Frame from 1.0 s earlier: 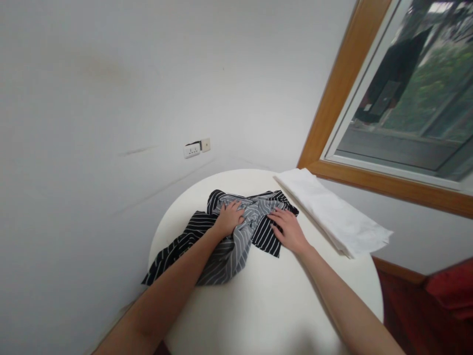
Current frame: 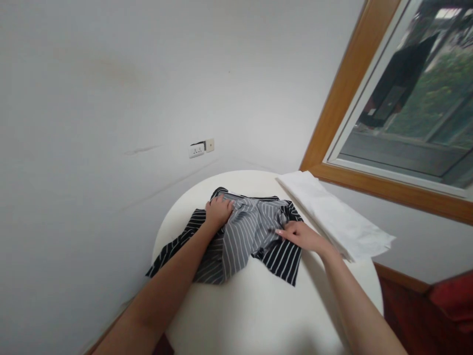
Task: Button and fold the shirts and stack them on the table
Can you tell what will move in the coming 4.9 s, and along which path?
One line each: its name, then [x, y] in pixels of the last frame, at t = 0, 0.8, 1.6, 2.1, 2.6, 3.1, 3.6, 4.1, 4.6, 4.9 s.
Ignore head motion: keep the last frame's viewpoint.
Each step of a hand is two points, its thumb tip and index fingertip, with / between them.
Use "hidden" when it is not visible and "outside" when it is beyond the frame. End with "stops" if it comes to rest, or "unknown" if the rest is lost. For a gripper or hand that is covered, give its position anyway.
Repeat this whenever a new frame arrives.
black and white striped shirt: [238, 240] [242, 247] [250, 247] [247, 240] [248, 237] [248, 236] [249, 236] [256, 234] [254, 242] [248, 241]
left hand: [232, 202]/[230, 201] [246, 220]/[248, 216] [263, 230]/[264, 217] [255, 198]/[257, 198] [257, 199]/[256, 199] [247, 198]/[249, 191] [256, 209]/[253, 202] [254, 203]/[248, 196] [236, 193]/[236, 190] [214, 199]/[204, 204]
right hand: [281, 230]/[290, 242] [265, 231]/[263, 235] [304, 204]/[301, 208] [262, 241]/[264, 244] [279, 227]/[269, 224] [280, 227]/[285, 231] [286, 233]/[281, 229] [325, 229]/[323, 237] [272, 230]/[267, 222] unknown

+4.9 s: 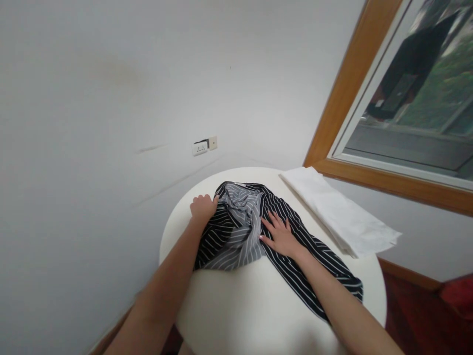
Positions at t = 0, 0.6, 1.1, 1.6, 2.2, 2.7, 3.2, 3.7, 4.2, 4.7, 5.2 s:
black and white striped shirt: [251, 237] [254, 235] [257, 237] [259, 246] [257, 246] [259, 241] [264, 236] [261, 239] [260, 242] [264, 251] [264, 258]
left hand: [217, 196]/[208, 200] [217, 195]/[214, 196] [221, 192]/[219, 189] [243, 203]/[249, 196] [224, 201]/[220, 194] [229, 199]/[223, 189] [234, 184]/[234, 174] [238, 209]/[230, 210] [216, 213]/[211, 216] [266, 295]/[272, 291] [237, 220]/[228, 223]

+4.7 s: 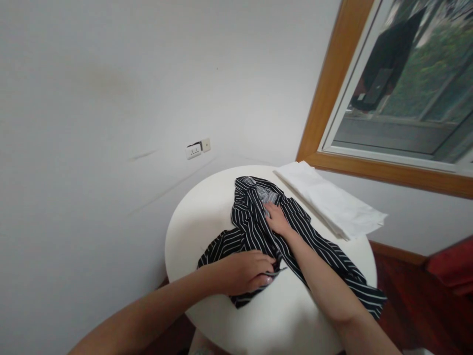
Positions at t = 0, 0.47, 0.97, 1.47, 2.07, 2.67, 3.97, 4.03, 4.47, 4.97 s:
black and white striped shirt: [265, 243] [266, 249] [265, 249] [265, 248] [265, 251] [262, 263] [260, 266] [260, 269] [259, 266] [260, 263]
left hand: [270, 278]/[275, 276] [237, 218]/[229, 221] [205, 184]/[203, 186] unknown
right hand: [266, 214]/[261, 204] [258, 218]/[258, 208] [270, 210]/[270, 211] [267, 215]/[262, 206] [260, 222]/[261, 210] [282, 206]/[285, 199] [268, 211]/[270, 202] [270, 213]/[272, 204] [257, 206]/[255, 200] [285, 202]/[284, 202]

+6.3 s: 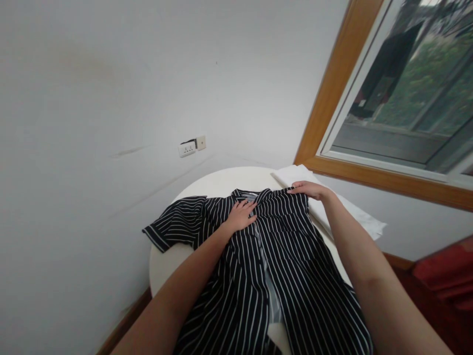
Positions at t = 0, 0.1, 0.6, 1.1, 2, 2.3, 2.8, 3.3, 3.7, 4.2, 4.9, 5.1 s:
black and white striped shirt: [260, 269] [260, 270] [260, 269] [260, 272] [254, 284] [252, 296] [249, 295] [245, 285] [248, 290] [249, 289] [251, 281] [248, 278]
right hand: [289, 193]/[295, 194] [291, 196]/[297, 194] [294, 182]/[300, 187] [287, 191]/[287, 185] [264, 220]/[271, 209] [265, 234]/[270, 223] [271, 237]/[278, 224] [261, 222]/[268, 209] [270, 231]/[282, 220] [270, 225]/[275, 214] [262, 213]/[261, 209] [263, 215]/[261, 209]

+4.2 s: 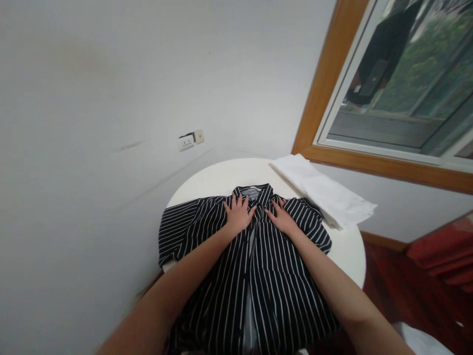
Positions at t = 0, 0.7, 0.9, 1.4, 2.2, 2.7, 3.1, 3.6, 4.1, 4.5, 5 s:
black and white striped shirt: [250, 266] [252, 260] [249, 257] [250, 259] [249, 261] [249, 256] [247, 256] [249, 260] [252, 256] [252, 247] [253, 245]
left hand: [255, 206]/[248, 196] [248, 195]/[246, 189] [237, 199]/[240, 194] [240, 203]/[241, 200] [238, 207]/[236, 202] [252, 203]/[248, 199] [250, 202]/[248, 202] [250, 200]/[248, 200] [256, 191]/[256, 196] stops
right hand: [268, 210]/[273, 201] [260, 200]/[259, 197] [261, 201]/[259, 196] [254, 206]/[252, 201] [257, 205]/[252, 202] [262, 198]/[259, 196] [254, 205]/[258, 200] [260, 202]/[258, 203] [265, 195]/[264, 199] [265, 191]/[264, 191] [259, 195]/[258, 195]

